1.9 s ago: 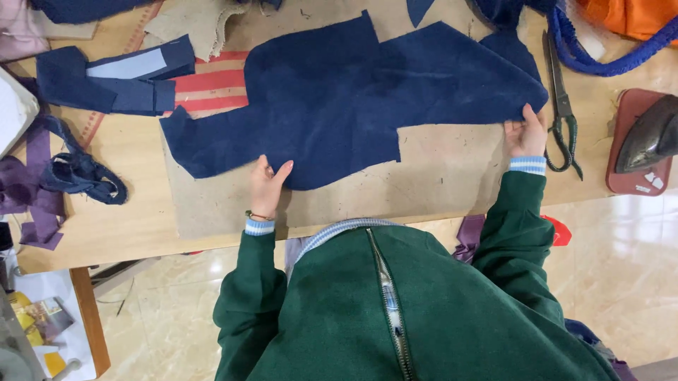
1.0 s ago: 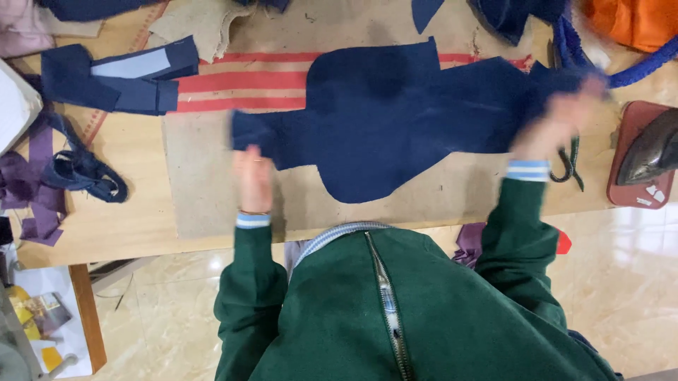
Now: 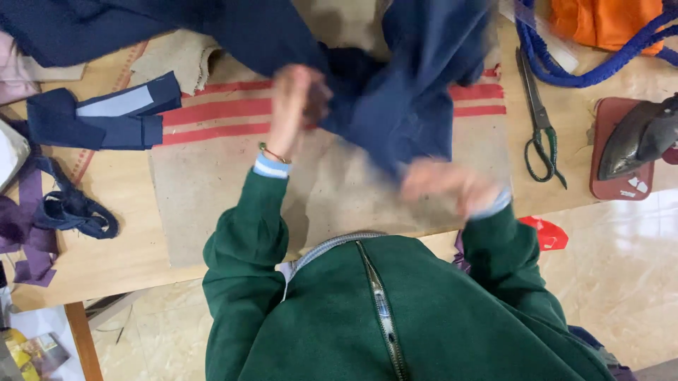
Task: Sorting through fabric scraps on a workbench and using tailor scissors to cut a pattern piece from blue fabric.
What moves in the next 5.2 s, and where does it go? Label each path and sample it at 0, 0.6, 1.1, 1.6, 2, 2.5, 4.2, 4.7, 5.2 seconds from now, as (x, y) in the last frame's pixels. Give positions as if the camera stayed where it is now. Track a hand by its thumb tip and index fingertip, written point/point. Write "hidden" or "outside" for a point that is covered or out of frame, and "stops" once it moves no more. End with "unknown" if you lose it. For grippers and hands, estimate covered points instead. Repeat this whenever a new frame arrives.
small navy fabric scrap: (355, 95) (355, 95) (369, 154) (356, 152) (346, 163) (435, 47) (468, 49) stops
large irregular navy fabric piece: (408, 85) (248, 155) (233, 139) (210, 141) (194, 186) (181, 200) (115, 118) (219, 127) (246, 127)
left hand: (301, 75)/(306, 76) (153, 208)/(151, 194) (151, 199)/(113, 211) (186, 178)/(178, 165) (75, 270)/(49, 285) (258, 160)/(245, 155) unknown
right hand: (460, 193)/(408, 176) (361, 209)/(336, 191) (381, 126)/(396, 90) (364, 128)/(372, 113) (344, 153)/(353, 148) (444, 35)/(446, 23) (547, 62)/(542, 25) (453, 159)/(452, 145) (513, 163)/(511, 155)

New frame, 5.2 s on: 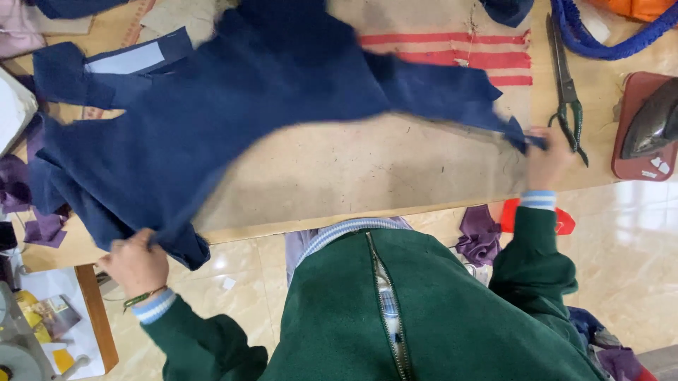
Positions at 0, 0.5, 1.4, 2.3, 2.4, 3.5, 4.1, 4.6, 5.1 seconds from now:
large irregular navy fabric piece: (260, 90) (296, 126) (401, 101) (420, 101) (427, 92) (444, 124) (424, 111) (430, 47) outside
left hand: (150, 251)/(154, 232) (213, 243)/(215, 231) (232, 187)/(223, 192) (348, 209)/(341, 170) (330, 203)/(333, 181) (317, 204)/(326, 185) (301, 155)/(308, 171) (251, 27)/(256, 20) outside
right hand: (533, 139)/(532, 130) (528, 146)/(538, 116) (576, 36)/(575, 35) (623, 49)/(654, 41) (633, 57)/(661, 49) (641, 236)/(605, 210) (443, 143)/(461, 79) outside outside

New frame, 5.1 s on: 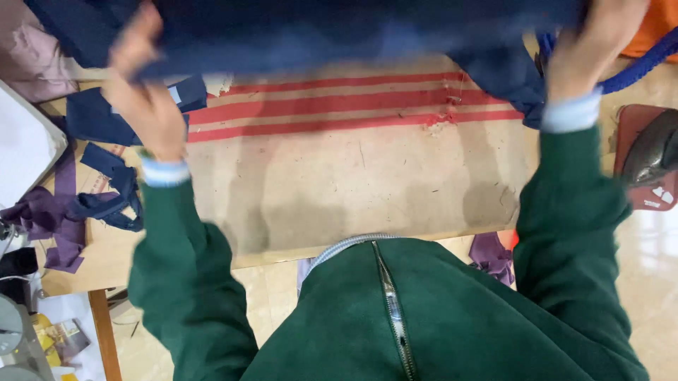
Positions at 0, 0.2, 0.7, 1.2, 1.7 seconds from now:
large irregular navy fabric piece: (350, 32) (365, 87) (363, 123) (356, 149) (365, 124)
left hand: (143, 62)/(160, 49) (208, 162)/(217, 147) (270, 178)/(242, 176) (222, 216)/(207, 222) (216, 164)/(215, 150)
right hand: (573, 26)/outside (508, 144)/(491, 139) (484, 148)/(506, 143) (477, 210)/(486, 212) (495, 147)/(506, 130)

